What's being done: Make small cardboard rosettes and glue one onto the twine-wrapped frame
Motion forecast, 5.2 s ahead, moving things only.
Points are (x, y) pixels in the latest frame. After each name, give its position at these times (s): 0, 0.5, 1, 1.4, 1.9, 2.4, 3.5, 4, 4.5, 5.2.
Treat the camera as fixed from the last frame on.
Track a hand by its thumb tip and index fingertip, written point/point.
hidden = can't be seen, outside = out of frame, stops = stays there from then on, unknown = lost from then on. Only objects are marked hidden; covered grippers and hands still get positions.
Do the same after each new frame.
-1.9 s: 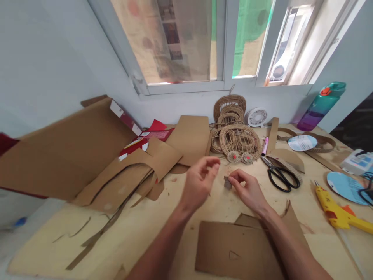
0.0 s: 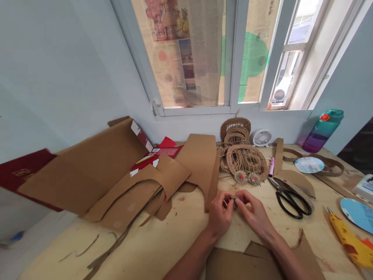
small cardboard piece: (234, 202) (235, 204) (235, 204) (239, 204) (238, 197) (234, 204) (236, 208) stops
left hand: (232, 201)/(234, 200) (231, 201)/(235, 203) (233, 201)/(236, 201) (236, 201)/(240, 203) (239, 198)/(239, 201) (235, 195)/(237, 199) stops

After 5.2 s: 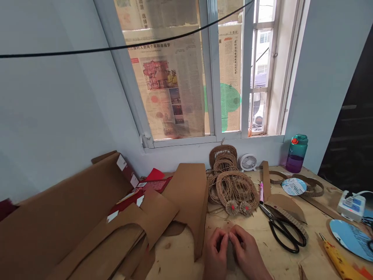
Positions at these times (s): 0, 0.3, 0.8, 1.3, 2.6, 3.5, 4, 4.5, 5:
small cardboard piece: (230, 251) (229, 251) (229, 251) (228, 251) (229, 251) (232, 237) stops
left hand: (228, 234)/(230, 244) (227, 233)/(229, 243) (228, 233)/(229, 246) (228, 232)/(229, 243) (229, 233)/(230, 244) (233, 237)/(233, 244) (231, 243)/(231, 233) (231, 243)/(233, 236) (231, 244)/(232, 236)
right hand: (229, 233)/(231, 245) (228, 233)/(230, 244) (228, 235)/(231, 246) (229, 233)/(230, 244) (229, 235)/(230, 244) (232, 229)/(235, 242) (232, 231)/(237, 243) (231, 230)/(236, 243) (232, 230)/(240, 243)

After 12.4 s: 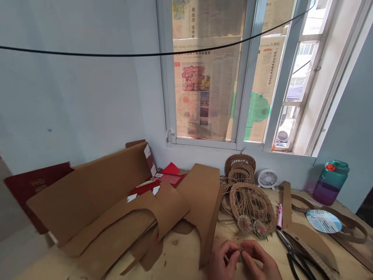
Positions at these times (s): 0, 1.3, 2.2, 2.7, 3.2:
small cardboard piece: (241, 254) (243, 264) (244, 255) (246, 256) (246, 259)
left hand: (238, 254)/(241, 258) (241, 262)/(245, 270) (242, 254)/(243, 260) (244, 260)/(247, 264) (242, 264)/(248, 268)
right hand: (243, 253)/(240, 253) (244, 257)/(243, 264) (243, 262)/(242, 264) (246, 259)/(243, 263) (247, 264)/(245, 266)

